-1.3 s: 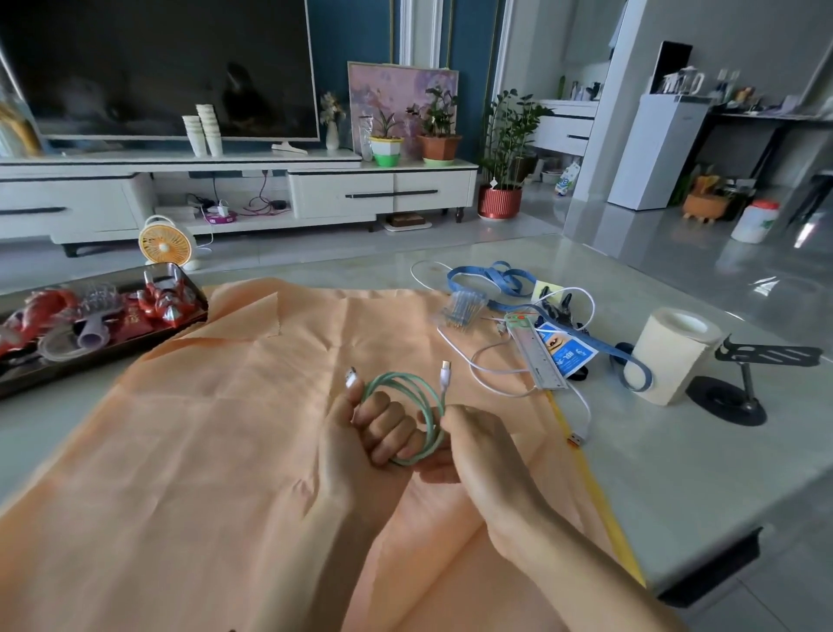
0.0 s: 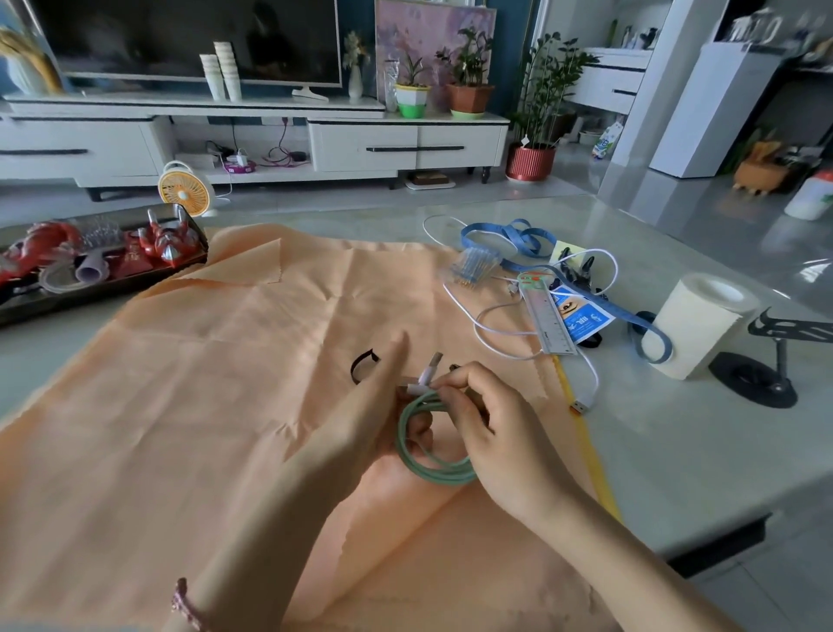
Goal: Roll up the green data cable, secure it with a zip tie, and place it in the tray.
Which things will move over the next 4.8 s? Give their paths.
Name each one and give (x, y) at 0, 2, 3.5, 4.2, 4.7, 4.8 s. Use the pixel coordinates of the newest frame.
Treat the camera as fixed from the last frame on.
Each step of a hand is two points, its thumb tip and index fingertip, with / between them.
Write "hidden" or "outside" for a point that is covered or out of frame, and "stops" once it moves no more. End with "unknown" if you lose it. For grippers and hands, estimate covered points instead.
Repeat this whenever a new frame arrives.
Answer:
green data cable: (439, 439) (401, 389) (393, 414) (442, 438) (444, 445) (459, 439)
black cable tie: hidden (457, 398) (425, 422) (446, 432) (458, 441) (458, 430)
left hand: (411, 331)/(443, 408) (382, 337)/(404, 365) (391, 362)/(401, 387) (439, 391)/(417, 429) (450, 384)/(436, 430) (451, 382)/(462, 423)
right hand: (441, 388)/(429, 398) (448, 301)/(428, 344) (402, 383)/(394, 418) (460, 427)/(460, 402) (456, 448)/(435, 418) (479, 418)/(444, 404)

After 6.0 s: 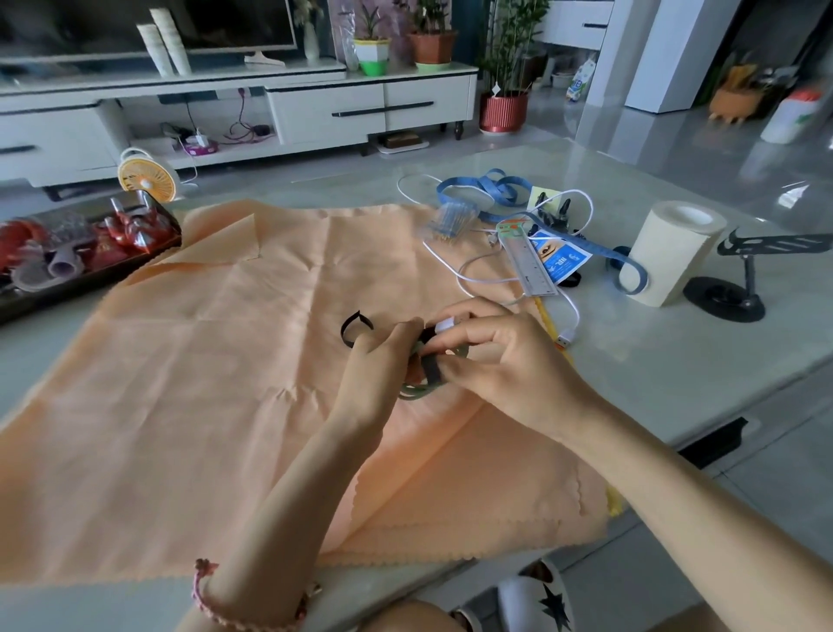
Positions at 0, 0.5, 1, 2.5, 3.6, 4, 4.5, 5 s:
green data cable: (422, 371) (438, 374) (419, 365) (474, 361) (446, 354) (423, 363) (313, 342) (87, 307)
black cable tie: (429, 357) (440, 365) (429, 346) (464, 363) (439, 338) (407, 323) (287, 318) (55, 294)
left hand: (422, 322)/(433, 354) (434, 324)/(447, 364) (412, 304)/(417, 350) (470, 333)/(453, 377) (412, 316)/(418, 341) (400, 313)/(413, 331) (278, 294)/(297, 319) outside
right hand: (430, 365)/(410, 343) (446, 332)/(447, 324) (427, 323)/(445, 358) (446, 378)/(442, 336) (431, 297)/(431, 305) (422, 330)/(415, 326) (329, 323)/(325, 335) (94, 280)/(84, 274)

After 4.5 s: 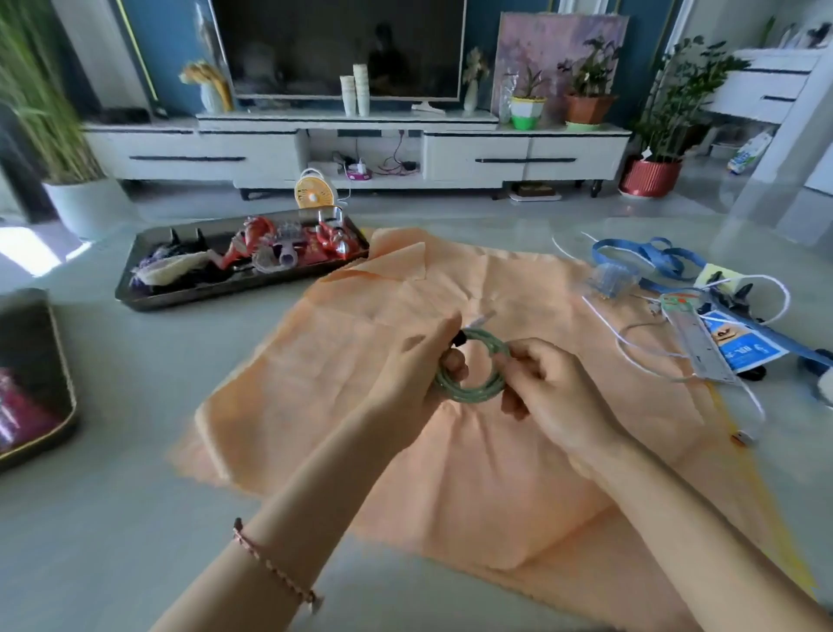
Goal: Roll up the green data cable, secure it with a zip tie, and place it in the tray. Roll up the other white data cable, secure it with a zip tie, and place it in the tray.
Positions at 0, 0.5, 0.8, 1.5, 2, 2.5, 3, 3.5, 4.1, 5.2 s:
green data cable: (471, 365) (292, 294) (240, 218) (185, 253) stops
black cable tie: (459, 339) (280, 279) (230, 204) (166, 248) (166, 248) hidden hidden hidden hidden hidden
ruler in clear sleeve: (696, 339) (696, 339) (696, 339) (696, 339) (696, 339) (696, 339) (696, 339) (694, 322) (280, 419) outside
left hand: (458, 317)/(471, 342) (182, 312)/(187, 283) (175, 324)/(185, 300) (168, 316)/(180, 304) (284, 364)/(304, 359) (655, 378)/(669, 382) (662, 413)/(692, 414) (589, 409)/(620, 413) outside/(28, 397) outside
right hand: (495, 351)/(488, 361) (309, 275)/(302, 269) (257, 201)/(257, 198) (246, 283)/(234, 282) (588, 378)/(559, 367) (697, 377)/(708, 374) (745, 398)/(717, 392) (733, 355)/(733, 346) (342, 421)/(328, 420) outside

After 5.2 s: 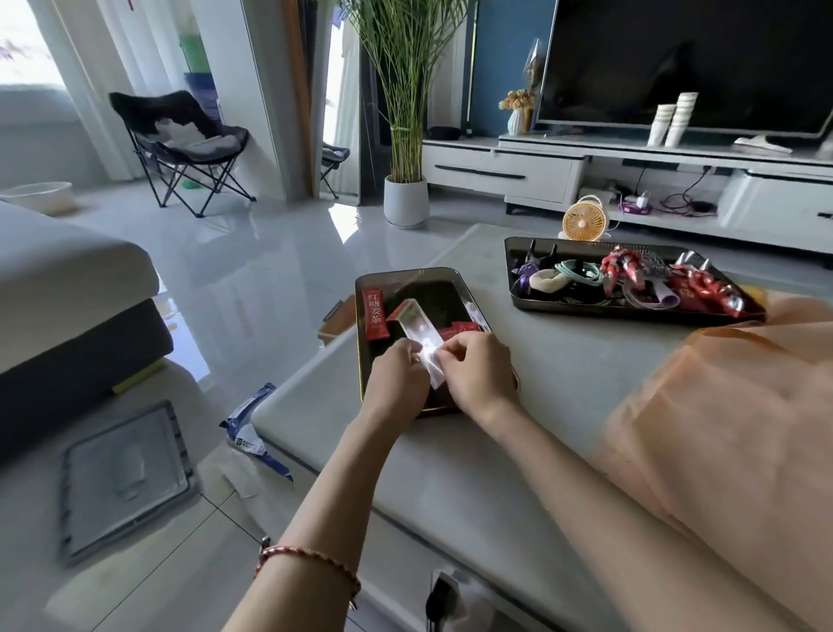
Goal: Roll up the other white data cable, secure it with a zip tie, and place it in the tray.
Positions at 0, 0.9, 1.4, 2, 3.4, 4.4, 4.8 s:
ruler in clear sleeve: (420, 339) (455, 411) stops
red sachet: (375, 314) (373, 300) (371, 300) (487, 350) hidden (628, 431) (628, 431)
dark tray with gold rim: (427, 332) (438, 342) (436, 340) (457, 361) (786, 463) stops
left hand: (406, 357)/(416, 340) (364, 361)/(371, 351) (367, 376)/(374, 365) (397, 402)/(409, 390) outside outside outside
right hand: (445, 347)/(442, 357) (374, 322)/(375, 305) (368, 328)/(370, 316) (488, 363)/(491, 347) outside outside outside

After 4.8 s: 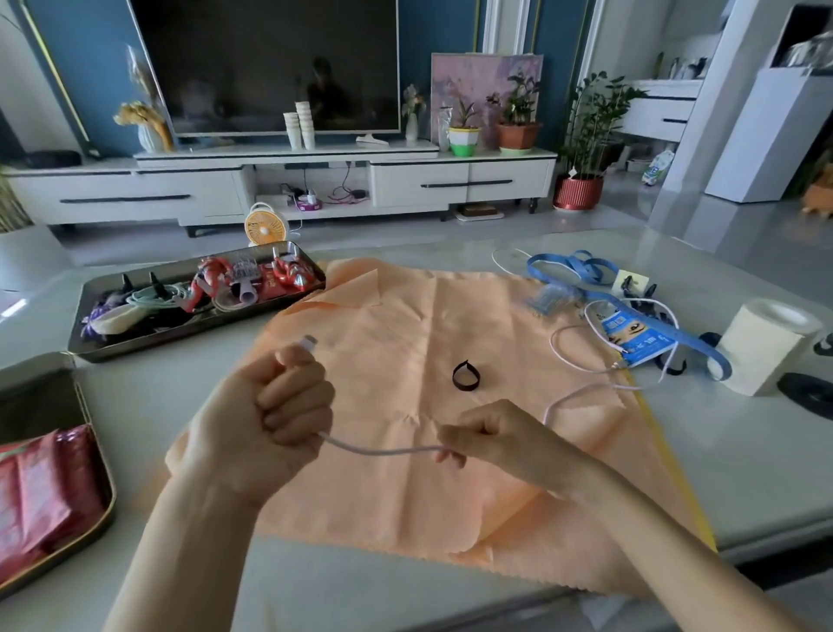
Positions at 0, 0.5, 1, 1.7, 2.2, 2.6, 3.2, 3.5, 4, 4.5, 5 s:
white data cable: (391, 451) (387, 446) (357, 414) (392, 451) (342, 408) (390, 438) (394, 420) (421, 443) (409, 441) (423, 439) (414, 446)
left hand: (314, 357)/(279, 369) (369, 384)/(420, 410) (330, 366)/(344, 369) (390, 396)/(426, 422) (312, 370)/(300, 387) (388, 385)/(391, 398) (394, 377)/(421, 414) (392, 390)/(374, 415) (406, 383)/(409, 418) (405, 386)/(413, 414) (397, 372)/(418, 419)
right hand: (427, 436)/(443, 467) (411, 396)/(417, 407) (374, 448)/(353, 427) (412, 392)/(428, 404) (371, 461)/(357, 457) (410, 432)/(451, 441) (399, 459)/(384, 452) (423, 391)/(425, 378) (428, 396)/(407, 381) (447, 402)/(448, 417) (436, 401)/(419, 417)

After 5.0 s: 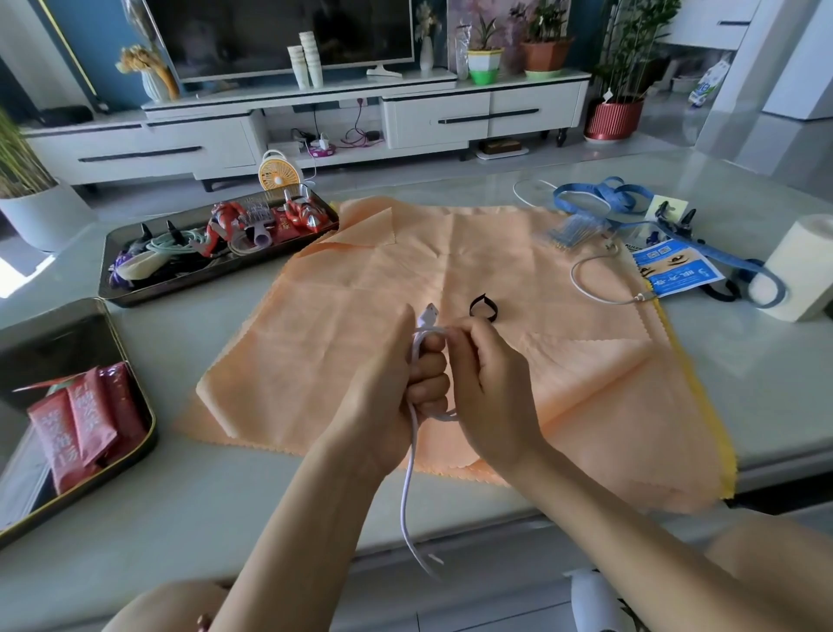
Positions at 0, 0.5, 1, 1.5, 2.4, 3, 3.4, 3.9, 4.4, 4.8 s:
white data cable: (429, 374) (406, 352) (342, 324) (418, 376) (457, 385) (467, 401) (461, 420) (479, 417) (477, 419) (484, 421)
left hand: (412, 303)/(432, 347) (373, 303)/(372, 310) (324, 281)/(305, 283) (410, 333)/(452, 364) (422, 358)/(403, 388) (453, 363)/(489, 384) (436, 359)/(466, 384) (453, 370)/(486, 383) (457, 353)/(497, 394) (466, 362)/(491, 393)
right hand: (452, 330)/(434, 346) (408, 382)/(390, 383) (481, 403)/(500, 421) (419, 378)/(397, 365) (477, 366)/(447, 381) (471, 352)/(453, 370) (450, 374)/(445, 365) (491, 350)/(486, 365) (479, 351)/(481, 363) (459, 345)/(458, 388)

